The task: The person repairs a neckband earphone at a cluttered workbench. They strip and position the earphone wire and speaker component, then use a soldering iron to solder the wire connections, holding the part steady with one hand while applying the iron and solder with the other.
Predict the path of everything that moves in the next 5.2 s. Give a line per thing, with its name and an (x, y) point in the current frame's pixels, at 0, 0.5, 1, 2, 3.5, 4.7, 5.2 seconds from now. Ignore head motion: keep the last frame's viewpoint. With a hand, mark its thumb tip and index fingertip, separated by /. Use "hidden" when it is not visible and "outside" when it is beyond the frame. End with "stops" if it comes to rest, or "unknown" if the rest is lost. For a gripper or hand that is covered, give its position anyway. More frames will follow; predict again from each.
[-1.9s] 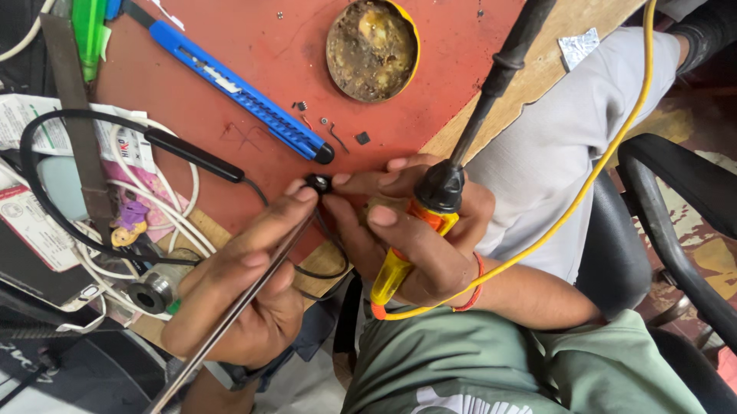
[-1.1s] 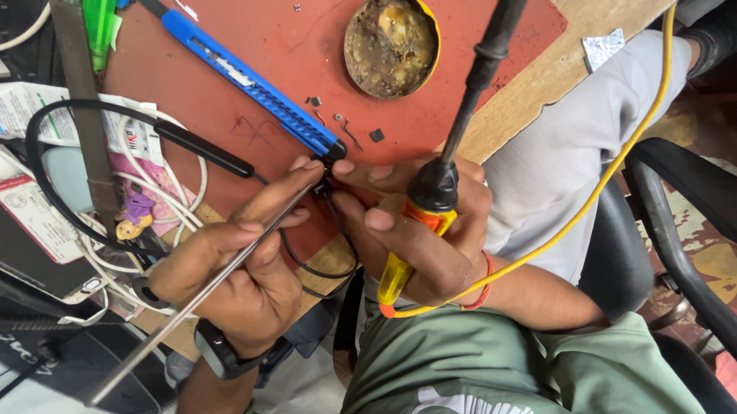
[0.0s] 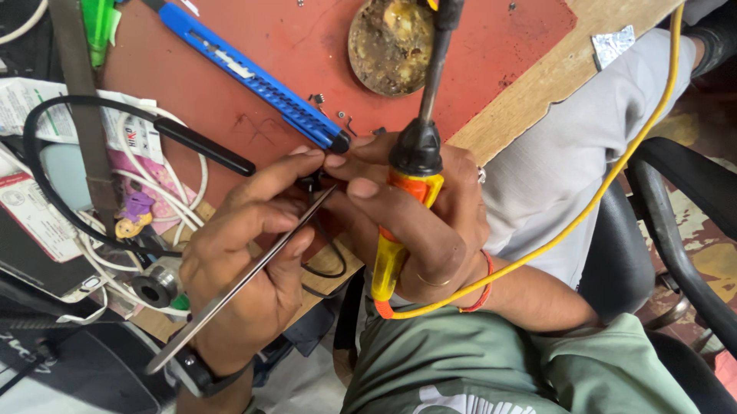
orange and yellow soldering iron: (416, 156) (406, 147) (408, 148) (413, 143) (414, 140) (392, 111) (387, 109)
metal tweezers: (240, 284) (250, 283) (280, 289) (275, 296) (275, 299) (265, 297) (271, 299)
black neckband earphone with earbud: (316, 179) (309, 173) (308, 167) (306, 170) (307, 170) (301, 170) (299, 171)
left hand: (315, 229)/(275, 211) (314, 219)/(276, 220) (320, 221)/(278, 217) (310, 228)/(280, 221) (311, 220)/(285, 217) (291, 222)/(276, 217) (278, 221)/(281, 218)
right hand: (322, 197)/(364, 178) (313, 181)/(361, 181) (307, 181)/(359, 176) (312, 175)/(352, 170) (311, 178)/(350, 169) (312, 169)/(323, 153) (309, 169)/(321, 151)

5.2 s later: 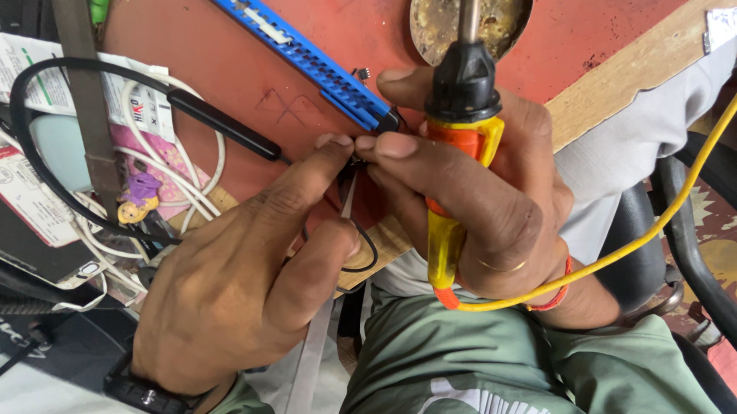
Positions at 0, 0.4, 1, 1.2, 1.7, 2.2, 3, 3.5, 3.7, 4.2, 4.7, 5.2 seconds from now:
orange and yellow soldering iron: (463, 92) (463, 92) (463, 95) (465, 96) (465, 97) (494, 118) (506, 264) (546, 300) (522, 315) (477, 302) stops
metal tweezers: (319, 308) (320, 311) (316, 305) (313, 306) (293, 288) (291, 294) (314, 304) (322, 310) (325, 313) (322, 313) stops
left hand: (320, 217)/(335, 216) (323, 219)/(337, 210) (328, 212)/(334, 206) (331, 205)/(335, 202) (342, 198)/(316, 197) (336, 199)/(316, 199) (325, 203)/(314, 205) (313, 196)/(312, 207) (311, 201)/(315, 210) (314, 200)/(315, 210) stops
right hand: (358, 158)/(383, 139) (354, 157)/(379, 137) (358, 152)/(391, 133) (362, 155)/(392, 134) (362, 155)/(398, 136) (381, 163)/(400, 149) (396, 291)/(467, 288) (570, 354)/(592, 290) (544, 365)/(569, 327) (487, 345)/(516, 315) (487, 335)/(516, 308) (485, 341)/(517, 312)

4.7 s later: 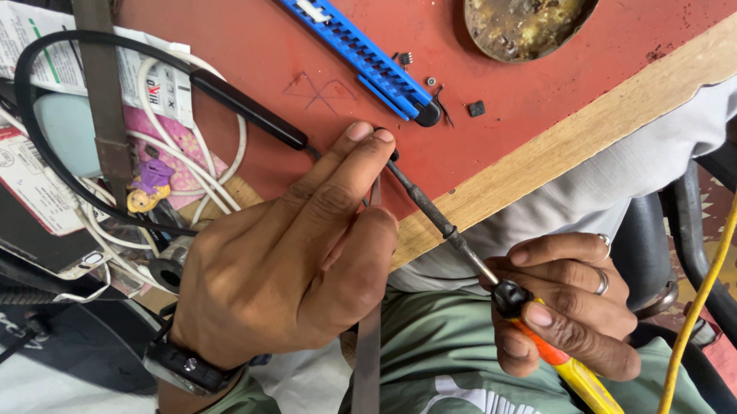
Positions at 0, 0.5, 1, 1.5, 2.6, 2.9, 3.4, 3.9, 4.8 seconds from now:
orange and yellow soldering iron: (511, 299) (511, 300) (511, 305) (543, 349) outside outside outside outside outside
metal tweezers: (370, 313) (368, 312) (369, 316) (372, 314) (397, 288) (399, 279) (392, 280) (383, 278) (384, 282)
black neckband earphone with earbud: (391, 154) (391, 154) (394, 153) (394, 155) (381, 175) (380, 174) (379, 166) (388, 161) (388, 161)
left hand: (357, 196)/(366, 207) (363, 196)/(371, 203) (366, 198)/(372, 202) (368, 194)/(373, 199) (381, 225)/(366, 210) (377, 226)/(367, 208) (375, 227)/(363, 206) (371, 217)/(361, 198) (373, 216)/(363, 198)
right hand: (525, 338)/(555, 311) (523, 345)/(556, 316) (520, 352)/(558, 316) (544, 403)/(560, 342) outside outside unknown

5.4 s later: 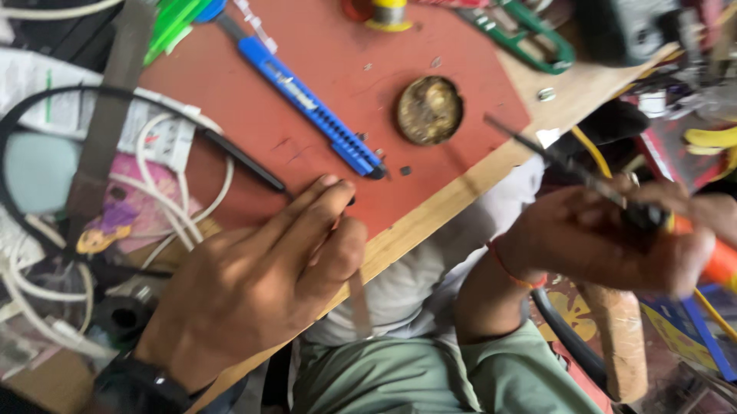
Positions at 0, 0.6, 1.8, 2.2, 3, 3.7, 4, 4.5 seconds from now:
orange and yellow soldering iron: (647, 219) (506, 307) (463, 294) (465, 308) (459, 301) (464, 309) (461, 306) (459, 302)
left hand: (342, 238)/(346, 214) (347, 229)/(344, 218) (343, 225)/(345, 220) stops
right hand: (647, 206)/(708, 227) (527, 303)/(527, 294) (495, 337)/(504, 293) (502, 348)/(503, 309) (491, 341)/(497, 302) (500, 349)/(505, 311) (490, 345)/(498, 305) (488, 332)/(500, 297)

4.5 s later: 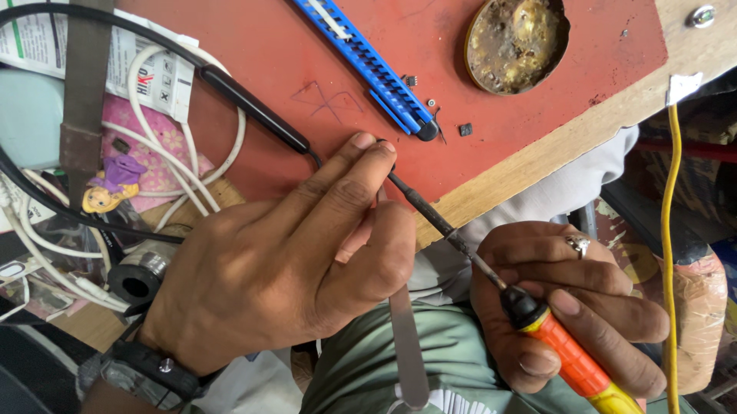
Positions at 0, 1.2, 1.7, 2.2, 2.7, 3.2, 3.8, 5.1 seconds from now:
orange and yellow soldering iron: (523, 307) (576, 332) (585, 337) (587, 338) (585, 335) (584, 337) (575, 335) (565, 334)
metal tweezers: (398, 299) (394, 300) (393, 302) (393, 299) (371, 290) (350, 290) (351, 296) (360, 307)
left hand: (377, 202)/(386, 199) (378, 207)/(383, 205) (372, 202)/(381, 205) (369, 200)/(382, 201) (377, 220)/(374, 196) (372, 222)/(367, 200) (363, 220)/(366, 198) (359, 219)/(369, 210)
right hand: (563, 356)/(579, 305) (622, 374)/(618, 338) (627, 391)/(611, 344) (661, 367)/(640, 327) (628, 279)/(598, 294) (627, 319)/(629, 303) (649, 341)/(618, 312) (609, 369)/(595, 334)

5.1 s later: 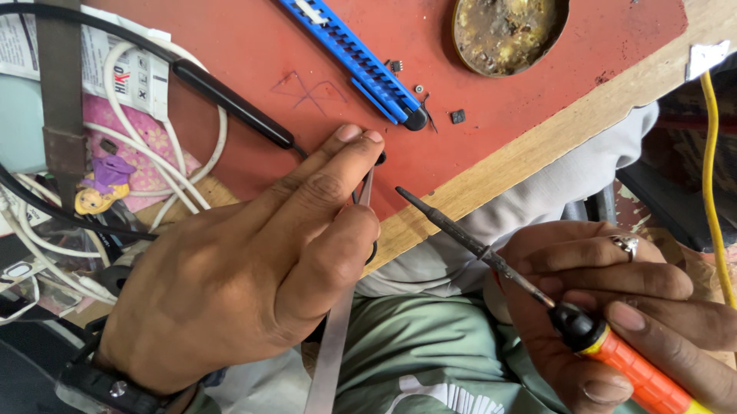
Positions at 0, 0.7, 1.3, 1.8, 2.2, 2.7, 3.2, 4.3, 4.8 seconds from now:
orange and yellow soldering iron: (576, 327) (547, 311) (535, 304) (537, 308) (533, 304) (541, 314) (532, 305) (537, 312) (531, 312)
left hand: (341, 214)/(347, 206) (345, 204)/(348, 205) (358, 209)/(343, 211) (347, 203)/(346, 213) (350, 203)/(348, 216) (358, 208)/(346, 213) (353, 201)/(343, 216) stops
right hand: (621, 364)/(608, 326) (637, 314)/(628, 298) (579, 379)/(591, 314) (568, 364)/(576, 312) (573, 366)/(585, 308) (613, 293)/(616, 301) (550, 370)/(572, 307) (700, 292)/(657, 275) (589, 348)/(592, 329)

